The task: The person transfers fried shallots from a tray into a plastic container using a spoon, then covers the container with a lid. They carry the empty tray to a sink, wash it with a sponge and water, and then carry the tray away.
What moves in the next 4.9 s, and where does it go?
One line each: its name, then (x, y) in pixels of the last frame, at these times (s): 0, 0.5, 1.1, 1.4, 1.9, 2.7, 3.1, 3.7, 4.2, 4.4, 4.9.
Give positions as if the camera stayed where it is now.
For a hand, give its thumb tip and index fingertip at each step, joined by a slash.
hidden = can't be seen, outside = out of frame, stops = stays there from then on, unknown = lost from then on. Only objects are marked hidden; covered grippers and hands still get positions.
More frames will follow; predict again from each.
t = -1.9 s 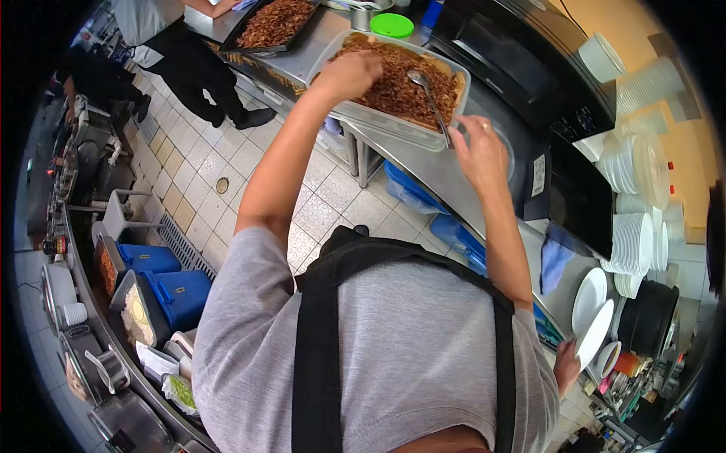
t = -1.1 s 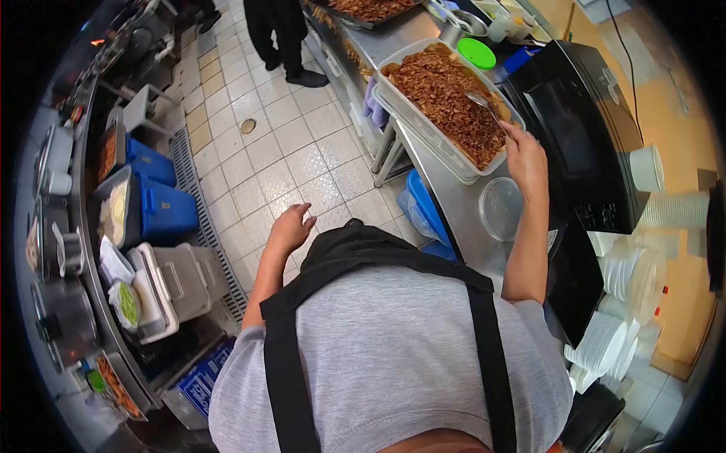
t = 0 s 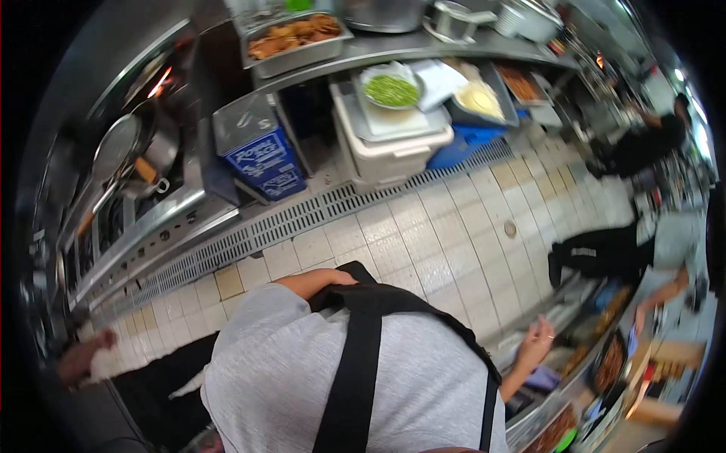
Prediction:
left hand: (362, 287)/(356, 287) (353, 185)/(358, 187) (136, 172)/(126, 174) (150, 168)/(154, 164) (210, 154)/(220, 149) (417, 167)/(420, 155) (465, 194)/(468, 185) (528, 185)/(533, 184) (553, 257)/(557, 261) (563, 292)/(566, 297) (609, 327)/(609, 328)
right hand: (533, 329)/(540, 316) (446, 246)/(445, 242) (386, 167)/(381, 167) (338, 139)/(335, 139) (332, 142)/(331, 140) (463, 261)/(462, 264) (478, 288)/(474, 293) (490, 286)/(483, 288) (462, 317)/(456, 318) (496, 343)/(491, 342) (581, 377)/(580, 382)

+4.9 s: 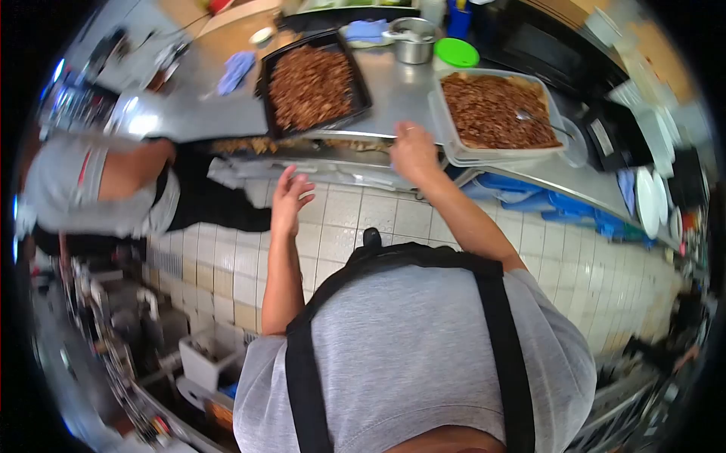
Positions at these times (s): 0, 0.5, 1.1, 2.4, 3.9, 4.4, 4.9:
metal spoon: (543, 123) (538, 121) (536, 106) (468, 93) (507, 137) (463, 131) (484, 119)
left hand: (302, 178)/(295, 167) (380, 150)/(388, 150) (447, 111)/(434, 92) (449, 110)/(435, 93) (446, 107)/(434, 92) (442, 110)/(435, 92) (445, 109)/(447, 109)
right hand: (396, 142)/(399, 133) (550, 126)/(551, 118) (563, 121)/(550, 106) (496, 97)/(484, 91) (536, 134)/(521, 130) (495, 126)/(478, 124) (513, 112)/(513, 115)

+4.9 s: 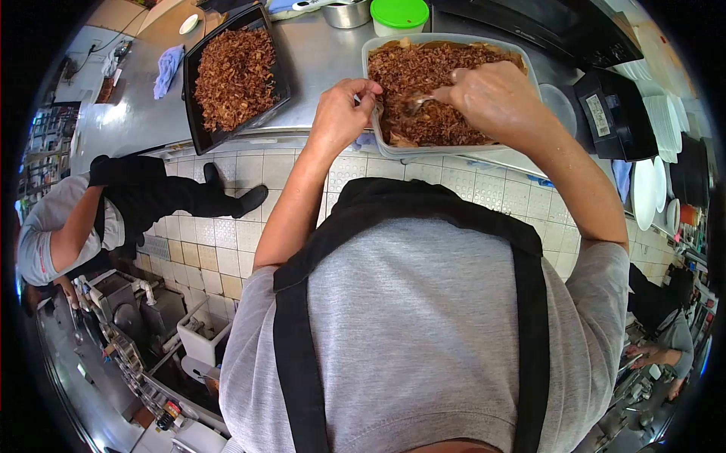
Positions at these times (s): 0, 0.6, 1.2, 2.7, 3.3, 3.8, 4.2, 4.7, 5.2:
metal spoon: (429, 99) (437, 107) (438, 100) (514, 105) (470, 99) (458, 123) (521, 134) (492, 95) (510, 115)
left hand: (370, 95)/(375, 92) (367, 100)/(371, 92) (369, 100)/(374, 94) (370, 101)/(360, 65) (371, 96)/(360, 65) (372, 96)/(360, 68) stops
right hand: (460, 99)/(462, 100) (467, 109)/(451, 102) (482, 108)/(467, 100) (548, 125)/(528, 109) (502, 115)/(485, 107) (492, 132)/(471, 125) (542, 144)/(533, 138) (515, 114)/(494, 97) (542, 128)/(523, 120)

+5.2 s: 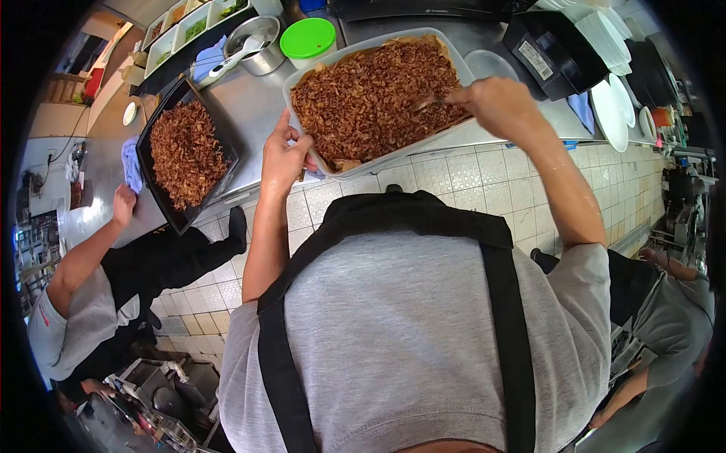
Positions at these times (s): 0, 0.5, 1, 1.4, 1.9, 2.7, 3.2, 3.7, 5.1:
metal spoon: (440, 100) (455, 103) (474, 89) (460, 78) (440, 72) (470, 90) (471, 96) (471, 108) (441, 81)
black rectangular tray for fried shallots: (187, 154) (187, 154) (187, 154) (187, 154) (187, 154) (187, 154) (187, 154) (187, 154) (167, 179)
left hand: (308, 139)/(292, 110) (308, 139)/(289, 111) (308, 139)/(291, 110) (307, 141)/(291, 110) (310, 144)/(290, 116) (307, 144)/(285, 114) (309, 145)/(287, 114) (161, 200)/(145, 209) (171, 245)/(170, 234)
right hand: (475, 100)/(455, 99) (486, 102)/(473, 99) (501, 89)/(491, 86) (495, 84)/(476, 77) (478, 78)/(453, 68) (482, 106)/(485, 108) (484, 110)/(485, 112) (488, 120)/(487, 121) (469, 90)/(457, 82)

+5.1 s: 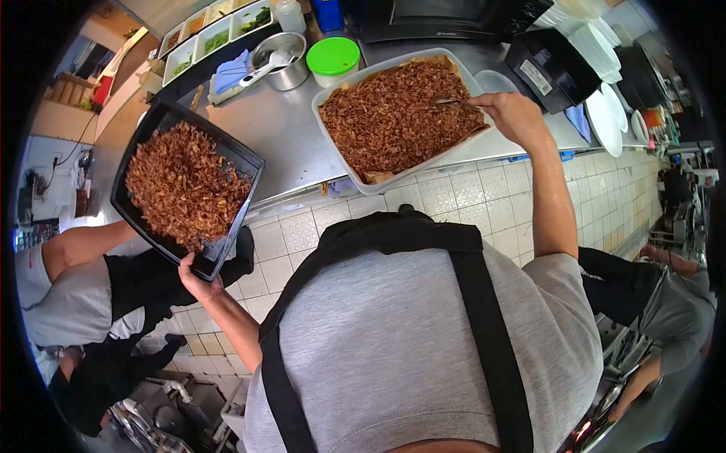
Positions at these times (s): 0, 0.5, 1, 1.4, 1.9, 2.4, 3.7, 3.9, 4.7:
metal spoon: (461, 100) (495, 35) (390, 11) (418, 40) (444, 80) outside (476, 89) (478, 80) (443, 108)
black rectangular tray for fried shallots: (187, 187) (293, 59) (349, 35) (353, 36) (351, 34) (354, 34) (345, 35) (346, 36) (340, 40)
left hand: (190, 255)/(188, 244) (248, 133)/(244, 127) (318, 99)/(312, 80) (326, 83)/(320, 66) (318, 70)/(311, 58) (317, 71)/(313, 61) (311, 69)/(306, 58) (311, 69)/(307, 58) (308, 73)/(300, 67)
right hand: (486, 107)/(474, 100) (527, 67)/(514, 51) (434, 30)/(411, 14) (456, 57)/(433, 43) (480, 94)/(461, 82) (494, 17)/outside (501, 105)/(488, 92) (506, 103)/(493, 86) (475, 118)/(457, 106)

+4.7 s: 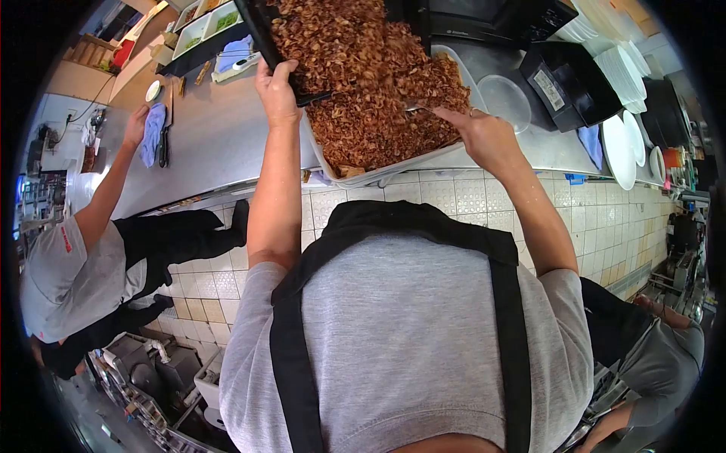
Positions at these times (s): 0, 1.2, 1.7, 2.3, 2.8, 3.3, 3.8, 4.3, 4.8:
metal spoon: (428, 108) (408, 102) (396, 112) (373, 145) (439, 38) (425, 89) (447, 35) (428, 78) (432, 92)
black rectangular tray for fried shallots: (336, 29) (360, 26) (351, 30) (355, 40) (350, 23) (346, 15) (343, 10) (352, 4) (333, 3)
left hand: (291, 62)/(284, 56) (296, 46)/(296, 38) (289, 42)/(288, 34) (297, 50)/(291, 38) (290, 50)/(287, 38) (292, 48)/(289, 36) (286, 45)/(280, 33) (297, 39)/(291, 27) (288, 41)/(274, 28)
right hand: (462, 122)/(444, 108) (455, 119)/(423, 101) (433, 126)/(410, 111) (416, 153)/(386, 144) (477, 61)/(458, 44) (459, 109)/(441, 92) (478, 63)/(460, 44) (462, 103)/(444, 83) (465, 110)/(443, 93)

